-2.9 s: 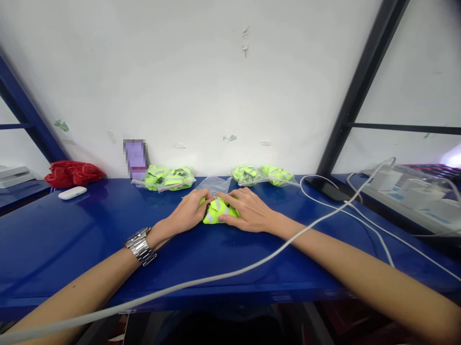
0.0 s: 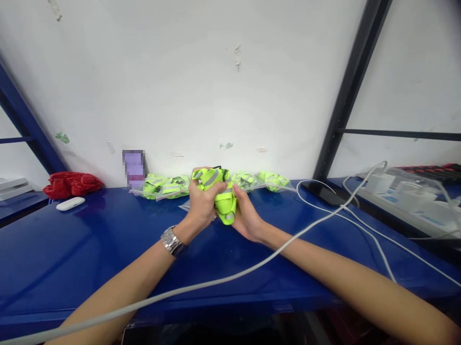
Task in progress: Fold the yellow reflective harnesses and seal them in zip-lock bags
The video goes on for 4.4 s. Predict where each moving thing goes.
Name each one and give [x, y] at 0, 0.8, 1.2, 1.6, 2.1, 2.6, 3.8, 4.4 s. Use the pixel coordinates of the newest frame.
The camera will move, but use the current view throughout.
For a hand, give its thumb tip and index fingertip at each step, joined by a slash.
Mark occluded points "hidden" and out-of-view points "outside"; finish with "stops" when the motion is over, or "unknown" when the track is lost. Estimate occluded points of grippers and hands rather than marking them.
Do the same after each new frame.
yellow reflective harness: [219, 192] [229, 192] [233, 189] [233, 188] [231, 189] [231, 189] [234, 197] [240, 189]
clear zip-lock bag: [185, 205] [185, 205] [185, 205] [185, 205] [185, 205] [185, 205] [185, 205] [208, 202]
left hand: [225, 183]/[209, 172] [225, 188]/[227, 178] [228, 190]/[226, 181] [232, 182]/[237, 183] [233, 183]/[234, 174] [227, 183]/[237, 181] [217, 179]/[229, 188] [199, 215]/[199, 213]

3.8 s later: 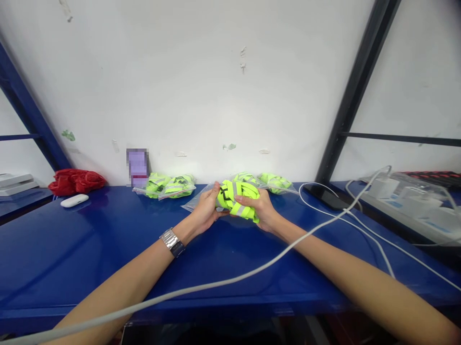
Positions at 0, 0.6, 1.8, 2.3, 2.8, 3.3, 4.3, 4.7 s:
yellow reflective harness: [238, 198] [244, 190] [243, 198] [242, 205] [241, 208] [239, 212] [240, 217] [237, 221]
clear zip-lock bag: [194, 201] [212, 202] [219, 197] [225, 205] [207, 204] [202, 206] stops
left hand: [221, 180]/[232, 189] [202, 215]/[202, 212] [223, 212]/[224, 189] [232, 217]/[232, 194] [235, 220]/[237, 196] [234, 222]/[236, 202] [234, 227]/[240, 194] [237, 226]/[244, 186]
right hand: [236, 197]/[237, 191] [244, 190]/[245, 186] [241, 195]/[239, 189] [233, 203]/[238, 198] [232, 207]/[239, 204] [230, 210]/[234, 207] [235, 221]/[245, 218] [232, 216]/[236, 214]

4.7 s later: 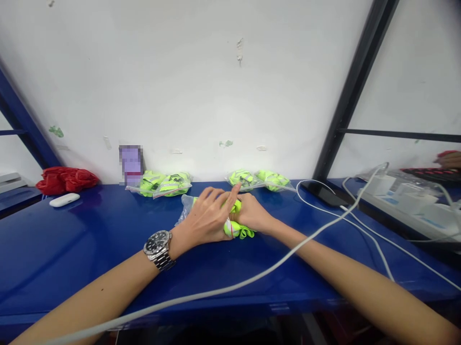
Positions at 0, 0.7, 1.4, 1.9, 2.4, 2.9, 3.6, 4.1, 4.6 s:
yellow reflective harness: [233, 220] [232, 230] [237, 231] [233, 226] [232, 226] [232, 226] [232, 219] [200, 205] [226, 217]
clear zip-lock bag: [193, 211] [199, 211] [212, 215] [200, 211] [203, 211] [212, 214] [211, 214] [197, 210] [220, 219]
left hand: [234, 226]/[240, 185] [230, 221]/[234, 213] [232, 225]/[232, 201] [232, 221]/[235, 208] [232, 221]/[238, 209] [230, 224]/[233, 199] [230, 227]/[233, 200] [235, 225]/[237, 213] [234, 224]/[237, 196]
right hand: [229, 216]/[233, 214] [227, 225]/[239, 222] [247, 246]/[230, 224] [235, 220]/[238, 220] unknown

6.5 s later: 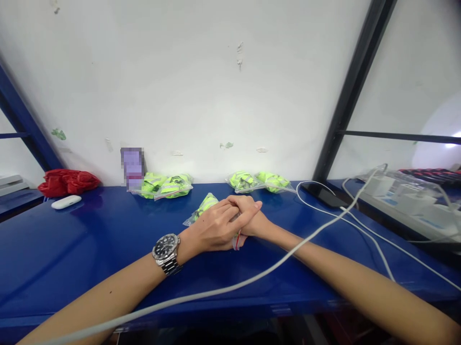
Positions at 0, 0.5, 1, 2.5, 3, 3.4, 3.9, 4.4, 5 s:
yellow reflective harness: [207, 206] [208, 208] [227, 226] [206, 205] [223, 227] [223, 212] [218, 199] [216, 198] [224, 202]
clear zip-lock bag: [206, 210] [205, 211] [228, 226] [206, 207] [224, 224] [225, 211] [219, 195] [217, 193] [223, 196]
left hand: [246, 231]/[260, 205] [249, 235]/[264, 211] [243, 237]/[242, 200] [245, 231]/[253, 203] [235, 228]/[241, 200] [230, 217]/[236, 190] [209, 187]/[209, 187] [196, 175]/[196, 178] [192, 174]/[193, 177]

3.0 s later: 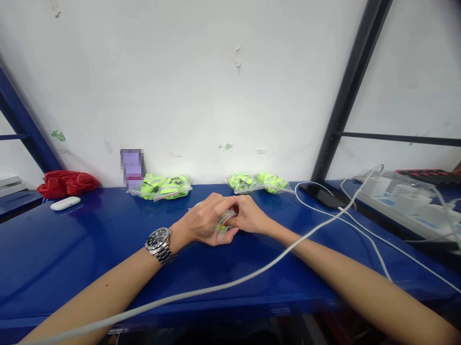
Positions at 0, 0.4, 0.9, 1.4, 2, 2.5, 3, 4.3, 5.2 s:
yellow reflective harness: [222, 227] [222, 213] [218, 200] [216, 199] [223, 203] [219, 206] [221, 209] [224, 205] [223, 205]
clear zip-lock bag: [223, 224] [225, 212] [218, 196] [216, 194] [222, 197] [219, 200] [221, 202] stops
left hand: [234, 229]/[240, 201] [229, 218]/[234, 191] [209, 189]/[208, 188] [195, 177]/[196, 179] [191, 175]/[193, 178] [199, 173]/[194, 176] [193, 176]/[200, 163] [201, 179]/[199, 180] [200, 179]/[198, 182]
right hand: [224, 220]/[229, 218] [225, 211]/[231, 210] [242, 189]/[234, 188] [240, 188]/[240, 178] [240, 179]/[241, 181] [241, 178]/[239, 182] [242, 179]/[240, 176] [247, 176]/[248, 181] [247, 179]/[246, 183]

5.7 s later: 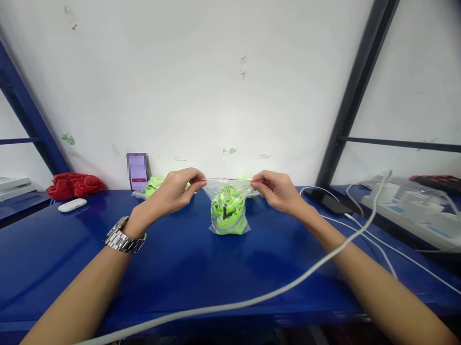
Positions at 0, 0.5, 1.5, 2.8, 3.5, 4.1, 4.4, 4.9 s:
yellow reflective harness: [229, 211] [229, 211] [228, 212] [228, 211] [227, 214] [229, 219] stops
clear zip-lock bag: [229, 206] [229, 206] [228, 208] [228, 208] [227, 211] [229, 216] stops
left hand: [204, 183]/[203, 185] [206, 184]/[204, 187] [208, 186]/[207, 187] [213, 188]/[211, 191] [215, 191]/[215, 194] [222, 198]/[219, 202] [226, 199]/[223, 202] [221, 200]/[218, 203]
right hand: [253, 185]/[253, 187] [254, 186]/[256, 190] [248, 187]/[248, 189] [246, 189]/[246, 192] [241, 193]/[240, 196] [236, 199]/[237, 203] [235, 201]/[234, 203] [239, 194]/[238, 199]

